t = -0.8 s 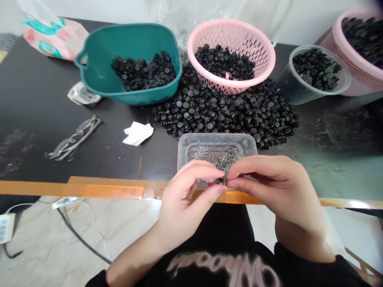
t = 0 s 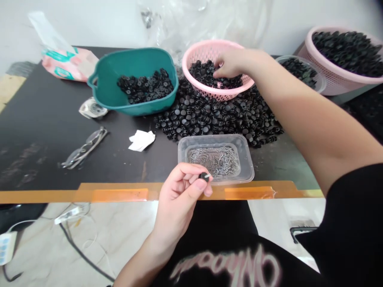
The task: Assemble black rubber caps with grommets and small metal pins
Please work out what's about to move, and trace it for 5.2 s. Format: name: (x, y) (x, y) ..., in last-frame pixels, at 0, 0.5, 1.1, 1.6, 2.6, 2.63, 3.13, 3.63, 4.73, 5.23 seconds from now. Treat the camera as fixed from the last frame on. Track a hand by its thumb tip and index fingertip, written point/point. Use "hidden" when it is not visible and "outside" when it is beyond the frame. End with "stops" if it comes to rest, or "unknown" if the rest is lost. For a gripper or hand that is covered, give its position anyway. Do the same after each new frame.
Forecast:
black rubber grommet: (203, 177) (208, 178) (210, 176) (217, 171) (218, 175) (218, 175) (219, 177) (221, 172) hidden hidden
small metal pin: (209, 176) (212, 177) (217, 175) (224, 168) hidden hidden hidden hidden hidden hidden
black rubber cap: hidden hidden (231, 156) (225, 164) (222, 173) (221, 173) (224, 174) (224, 169) (212, 186) (220, 116)
left hand: (206, 178)/(203, 178) (210, 179)/(206, 181) (213, 177)/(212, 171) (215, 179)/(224, 165) (216, 176)/(224, 165) (217, 176)/(225, 165) (214, 176)/(222, 166) (219, 175)/(222, 169) (243, 187)/(235, 167) (163, 102)/(154, 83)
right hand: (215, 47)/(217, 70) (214, 49)/(209, 71) (234, 166)/(224, 150) (229, 169)/(226, 157) (220, 176)/(216, 157) (220, 177)/(216, 157) (224, 172)/(229, 170) (222, 164)/(228, 170) (216, 194)/(210, 190) (218, 122)/(213, 119)

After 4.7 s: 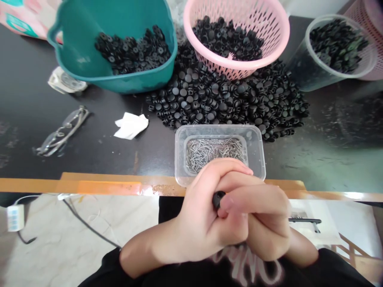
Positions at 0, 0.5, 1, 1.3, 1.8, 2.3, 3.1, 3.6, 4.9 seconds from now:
black rubber grommet: hidden hidden hidden hidden (233, 189) (241, 196) hidden hidden hidden
black rubber cap: (218, 200) (232, 100) (218, 117) (230, 174) (237, 187) (247, 194) (235, 174) (223, 178) (232, 170)
left hand: (266, 210)/(252, 175) (152, 71)/(138, 39) (197, 125)/(198, 105) (220, 175)/(234, 161) (217, 186)/(234, 185) (226, 191)/(250, 196) (229, 178)/(233, 173) (222, 180)/(225, 183) (219, 174)/(233, 164)
right hand: (221, 205)/(219, 213) (229, 108)/(222, 104) (215, 127)/(215, 115) (232, 186)/(238, 157) (236, 194)/(231, 190) (244, 199)/(236, 191) (236, 167)/(249, 194) (223, 180)/(244, 200) (235, 177)/(231, 164)

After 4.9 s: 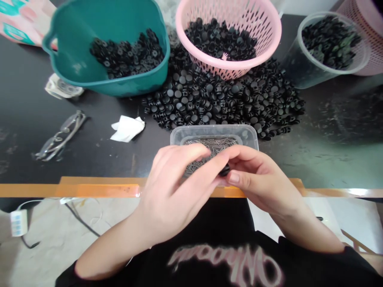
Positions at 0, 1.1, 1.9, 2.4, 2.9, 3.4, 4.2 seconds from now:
black rubber grommet: hidden hidden (229, 195) (223, 201) (229, 208) (236, 216) (225, 182)
black rubber cap: (224, 170) hidden (237, 195) (229, 200) (232, 209) (237, 211) (231, 183)
left hand: (213, 174)/(225, 164) (254, 196)/(222, 193) (238, 207)/(224, 198) (217, 197)/(236, 189) (223, 202)/(237, 202) (240, 209)/(243, 199) (225, 185)/(215, 192)
right hand: (227, 177)/(222, 164) (240, 177)/(238, 206) (234, 212)/(217, 194) (227, 209)/(221, 199) (228, 216)/(227, 205) (245, 216)/(226, 213) (233, 193)/(218, 180)

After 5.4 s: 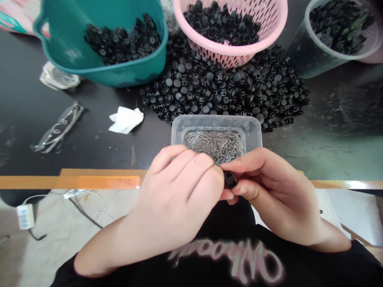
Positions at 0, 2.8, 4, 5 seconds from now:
left hand: (227, 182)/(210, 192) (155, 71)/(171, 67) unknown
right hand: (228, 185)/(222, 177) (193, 128)/(191, 133) unknown

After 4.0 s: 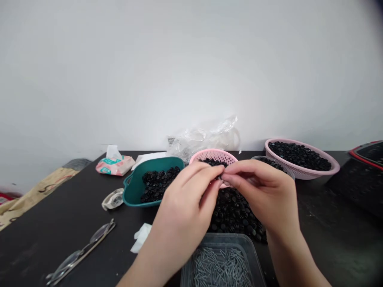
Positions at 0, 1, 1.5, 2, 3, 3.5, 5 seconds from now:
black rubber grommet: (218, 177) hidden hidden (175, 150) (218, 171) (223, 177) (226, 184)
small metal pin: (221, 178) hidden hidden hidden (222, 167) (228, 174) hidden
left hand: (216, 179)/(226, 172) (207, 162)/(214, 155) (198, 158)/(203, 151) (177, 153)/(182, 145) (219, 170)/(225, 168) (227, 179)/(235, 176) (232, 189)/(233, 179)
right hand: (223, 174)/(221, 176) (215, 183)/(217, 182) (205, 172)/(208, 171) (200, 172)/(201, 170) (216, 180)/(212, 182) (235, 182)/(228, 160) (230, 190)/(224, 179)

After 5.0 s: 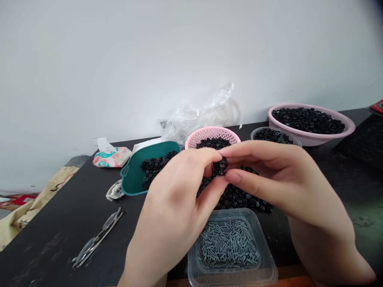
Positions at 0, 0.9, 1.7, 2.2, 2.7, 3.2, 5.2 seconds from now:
black rubber grommet: (217, 168) (212, 156) (216, 160) (223, 167) (226, 165) (226, 167) hidden
small metal pin: hidden hidden (222, 159) (231, 164) hidden hidden hidden
black rubber cap: (223, 165) (221, 158) (225, 157) (235, 163) (237, 163) (234, 164) hidden
left hand: (226, 173)/(225, 162) (214, 162)/(222, 149) (212, 165)/(221, 152) (226, 170)/(238, 160) (228, 166)/(237, 158) (218, 165)/(245, 156) (180, 167)/(176, 167)
right hand: (222, 176)/(212, 164) (221, 164)/(214, 156) (225, 165)/(220, 152) (233, 163)/(216, 151) (235, 164)/(211, 159) (231, 166)/(213, 162) (212, 245)/(214, 251)

